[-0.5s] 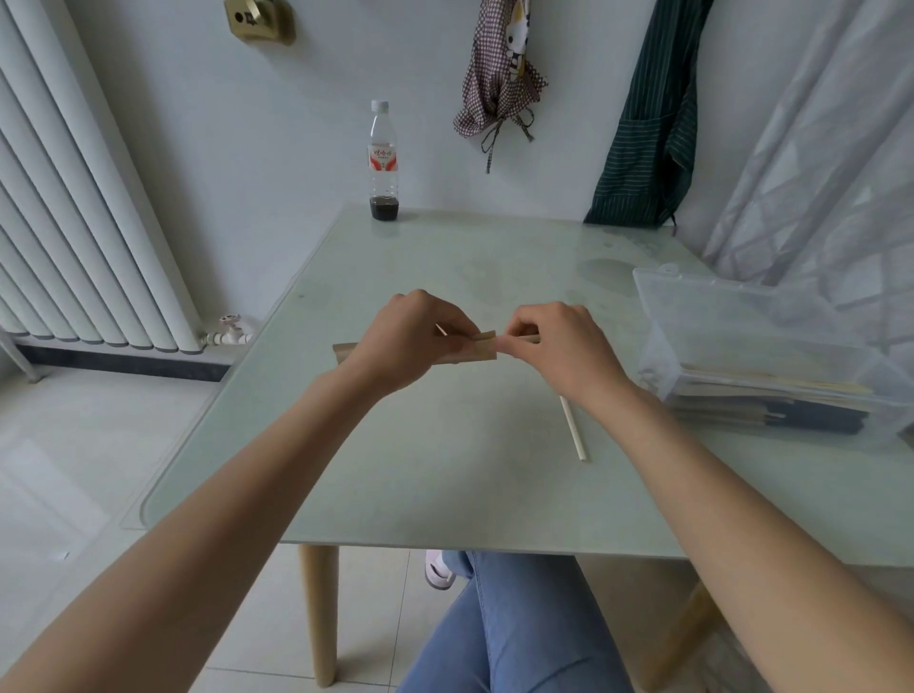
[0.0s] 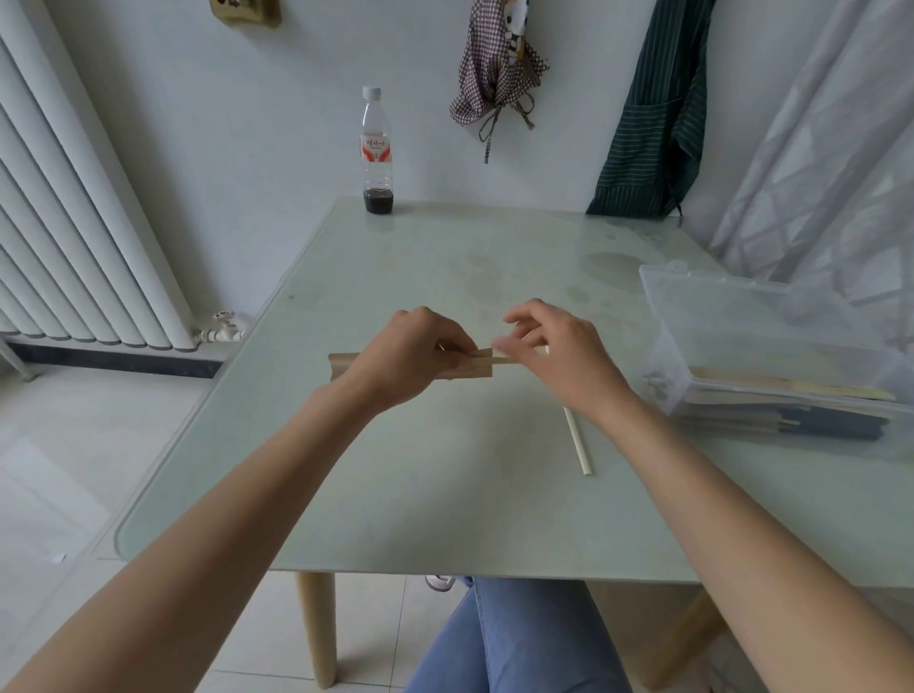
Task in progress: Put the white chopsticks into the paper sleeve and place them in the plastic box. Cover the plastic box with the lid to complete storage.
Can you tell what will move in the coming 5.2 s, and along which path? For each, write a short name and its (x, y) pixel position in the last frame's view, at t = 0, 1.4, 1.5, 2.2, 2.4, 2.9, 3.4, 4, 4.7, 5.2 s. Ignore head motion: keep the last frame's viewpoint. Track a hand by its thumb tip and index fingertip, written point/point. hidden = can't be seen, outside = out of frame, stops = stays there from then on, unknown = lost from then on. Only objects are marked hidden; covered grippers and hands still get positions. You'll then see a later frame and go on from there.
brown paper sleeve: (417, 366) (386, 358) (384, 357) (410, 358) (411, 360) (458, 362) (591, 344) (752, 361) (740, 378) (740, 378)
pale wooden chopstick: (483, 353) (461, 336) (461, 335) (477, 328) (479, 327) (531, 333) (660, 320) (803, 367) hidden hidden
pale wooden chopstick: (571, 421) (567, 358) (563, 355) (543, 326) (536, 324) (566, 335) (684, 329) (813, 377) hidden hidden
clear plastic box lid: (754, 307) (754, 307) (754, 307) (754, 307) (754, 307) (754, 307) (754, 307) (754, 307) (757, 288) (780, 331)
left hand: (461, 355)/(473, 352) (440, 340)/(441, 335) (442, 339)/(441, 336) (462, 344)/(466, 341) (461, 347)/(464, 346) (499, 351)/(508, 347) (627, 336)/(634, 334) (790, 360)/(789, 354) (661, 312)/(662, 290) (777, 311)/(773, 287)
right hand: (497, 335)/(505, 326) (530, 350)/(532, 358) (526, 347)/(529, 355) (523, 324)/(535, 322) (551, 319)/(554, 338) (599, 312)/(602, 318) (743, 301)/(735, 303) (847, 364)/(826, 370) (804, 328)/(799, 310) (851, 333)/(833, 295)

